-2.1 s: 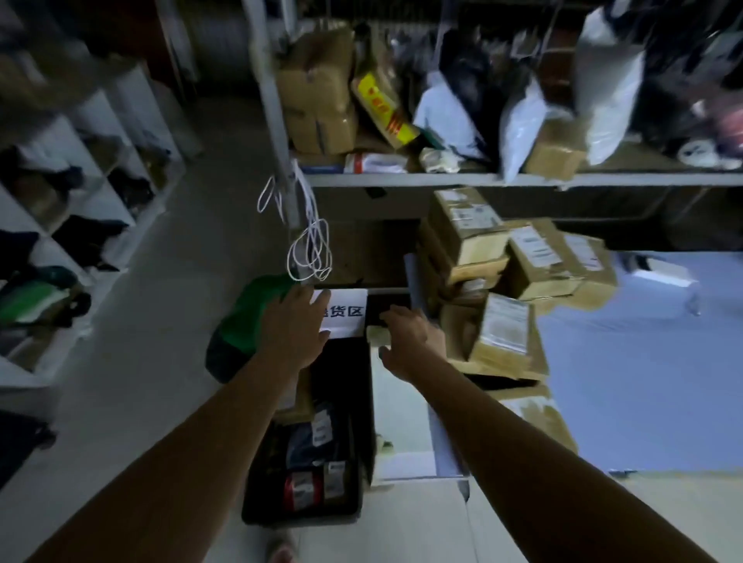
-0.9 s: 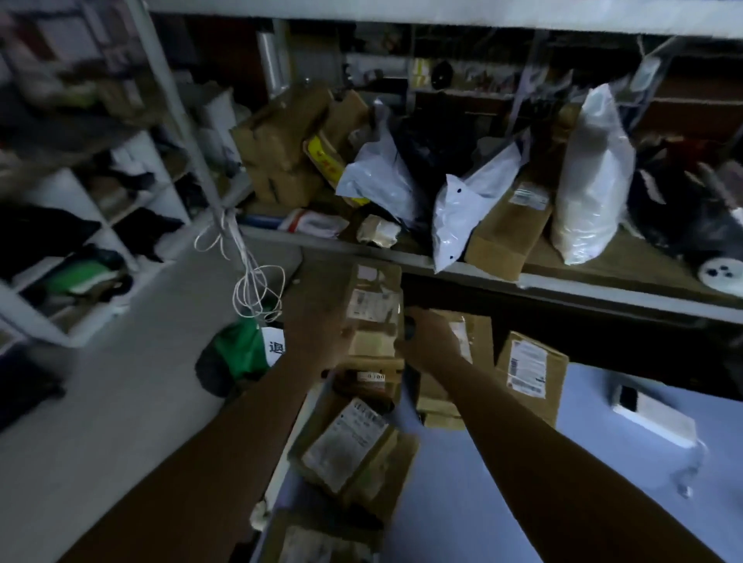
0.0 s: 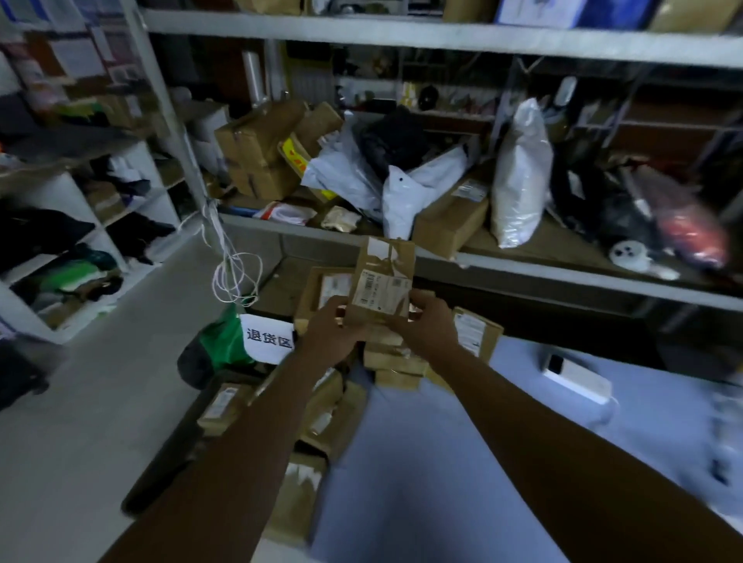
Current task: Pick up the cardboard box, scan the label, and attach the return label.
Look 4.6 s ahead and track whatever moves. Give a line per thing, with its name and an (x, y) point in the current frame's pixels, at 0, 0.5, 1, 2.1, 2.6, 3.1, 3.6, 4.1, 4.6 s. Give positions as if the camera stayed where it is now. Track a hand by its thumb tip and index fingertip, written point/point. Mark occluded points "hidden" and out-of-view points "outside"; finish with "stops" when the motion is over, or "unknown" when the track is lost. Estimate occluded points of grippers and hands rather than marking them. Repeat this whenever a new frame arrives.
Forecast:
small narrow cardboard box: (381, 288) (663, 493) outside outside outside outside outside outside outside
left hand: (369, 320)/(359, 306) (597, 496)/(571, 465) outside outside outside outside outside/(656, 562) outside/(647, 548) outside/(669, 557)
right hand: (384, 317)/(393, 300) (617, 506)/(624, 470) outside outside outside outside outside outside outside

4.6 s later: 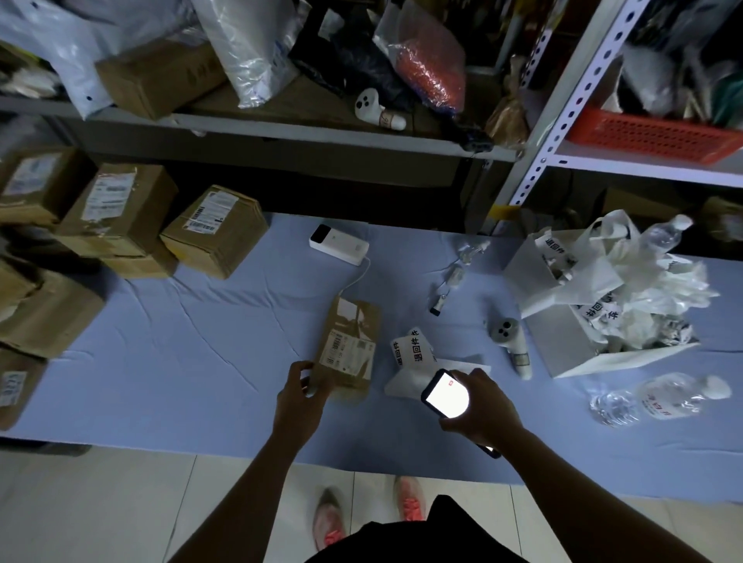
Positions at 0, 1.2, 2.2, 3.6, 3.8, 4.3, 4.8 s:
white strip of return labels: (417, 362) (412, 356) (412, 360) (434, 351) stops
white return label sticker: hidden hidden hidden (398, 339) (402, 332) (380, 343) (357, 323)
left hand: (331, 376)/(319, 367) (398, 342)/(398, 348) (391, 355)/(395, 352) (413, 352)/(382, 329) (415, 357)/(385, 332) (365, 341)/(367, 342) (340, 319)/(340, 326)
right hand: (434, 422)/(447, 371) (395, 358)/(394, 341) (397, 359)/(390, 360) (409, 328)/(412, 315) (413, 323)/(417, 312) (390, 341)/(396, 325) (366, 322)/(376, 311)

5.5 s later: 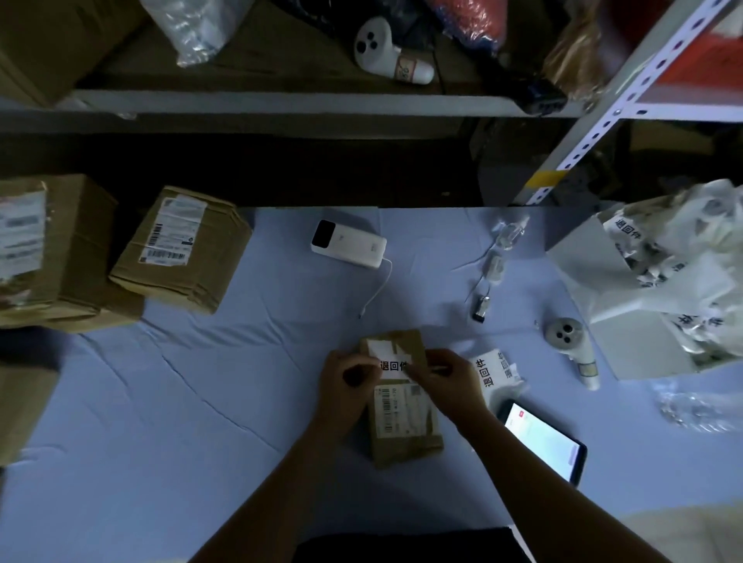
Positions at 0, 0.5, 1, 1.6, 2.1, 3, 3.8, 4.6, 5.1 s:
small narrow cardboard box: (399, 397) (377, 426) outside outside outside outside (52, 366) outside hidden
white return label sticker: (394, 366) (366, 388) outside outside outside outside (52, 354) outside hidden
left hand: (379, 373)/(376, 367) (357, 426)/(340, 392) outside outside outside outside (27, 398)/(24, 393) outside outside
right hand: (405, 366)/(416, 358) (393, 402)/(391, 380) outside outside outside outside (45, 389)/(60, 372) outside outside

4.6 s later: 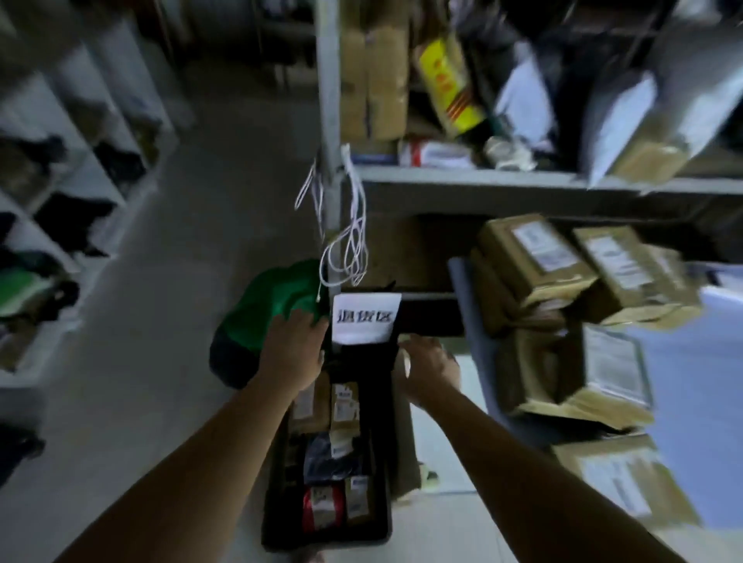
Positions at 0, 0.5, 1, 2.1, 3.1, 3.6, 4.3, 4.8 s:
wider cardboard box: (670, 282) (670, 282) (670, 282) (658, 276) outside outside outside outside
left hand: (325, 349)/(325, 319) (567, 455)/(559, 406) (740, 390)/(724, 364) (671, 280)/(658, 274) outside outside outside outside
right hand: (403, 366)/(398, 345) (699, 503)/(680, 434) outside (691, 289)/(675, 277) outside outside outside outside

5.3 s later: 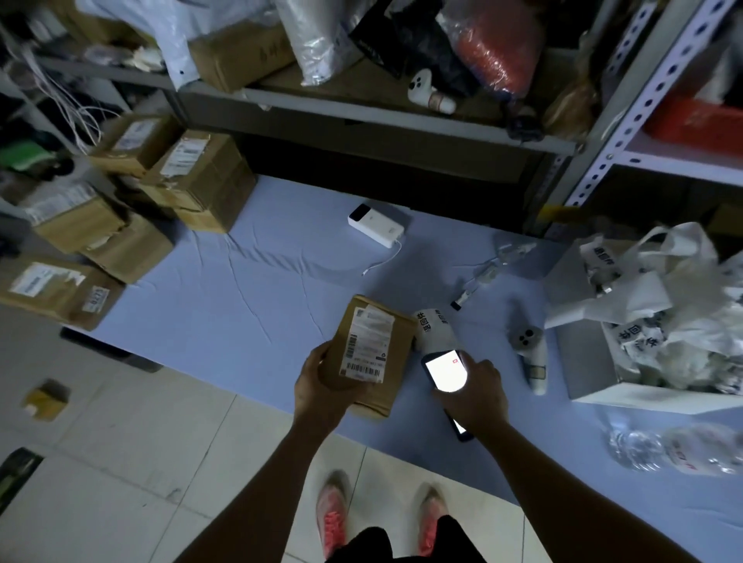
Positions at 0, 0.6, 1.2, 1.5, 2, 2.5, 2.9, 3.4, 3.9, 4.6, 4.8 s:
wider cardboard box: (370, 354) (340, 317) (333, 316) (333, 316) (368, 309) (373, 301) stops
black handheld phone scanner: (452, 389) (416, 363) (420, 383) (435, 404) (474, 405) (481, 405) stops
white strip of return labels: (433, 330) (433, 330) (433, 330) (433, 330) (433, 330) (433, 330) (422, 353) (422, 349) (411, 352) (414, 358) (408, 385)
white return label sticker: hidden hidden hidden hidden hidden hidden hidden (419, 318) (400, 313) (374, 280) (368, 275)
left hand: (369, 390)/(338, 348) (333, 350)/(306, 317) (326, 350)/(298, 314) (327, 344)/(303, 323) (364, 331)/(338, 310) (361, 312)/(341, 295) (356, 301)/(346, 282) (423, 333)/(422, 305) (394, 317)/(406, 305) (372, 273)/(375, 277) (367, 265)/(367, 266)
right hand: (429, 391)/(455, 359) (404, 386)/(413, 327) (407, 407)/(420, 343) (410, 416)/(438, 364) (453, 410)/(484, 375) (448, 334)/(453, 309) (430, 329)/(432, 325) (430, 301)/(435, 285) (412, 329)/(428, 294) (420, 340)/(429, 316) (412, 327)/(433, 308)

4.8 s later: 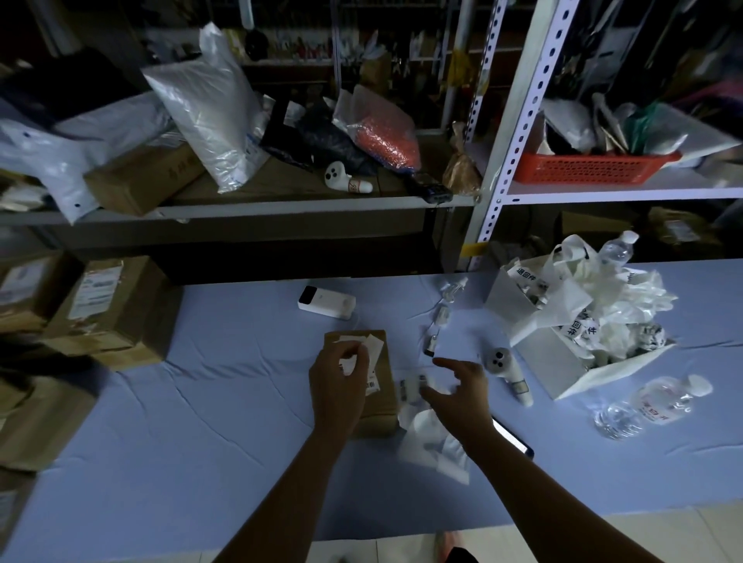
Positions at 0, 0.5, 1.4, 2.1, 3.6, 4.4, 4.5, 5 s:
wider cardboard box: (362, 381) (362, 381) (362, 381) (362, 381) outside outside outside outside
white return label sticker: (365, 355) (379, 363) (356, 404) (356, 405) outside outside outside outside
left hand: (362, 346)/(360, 346) (385, 390)/(358, 359) (342, 400)/(337, 400) (341, 405)/(340, 401) outside outside outside outside
right hand: (418, 389)/(428, 364) (399, 360)/(402, 345) (366, 406)/(373, 392) (366, 402)/(369, 395) outside outside outside outside

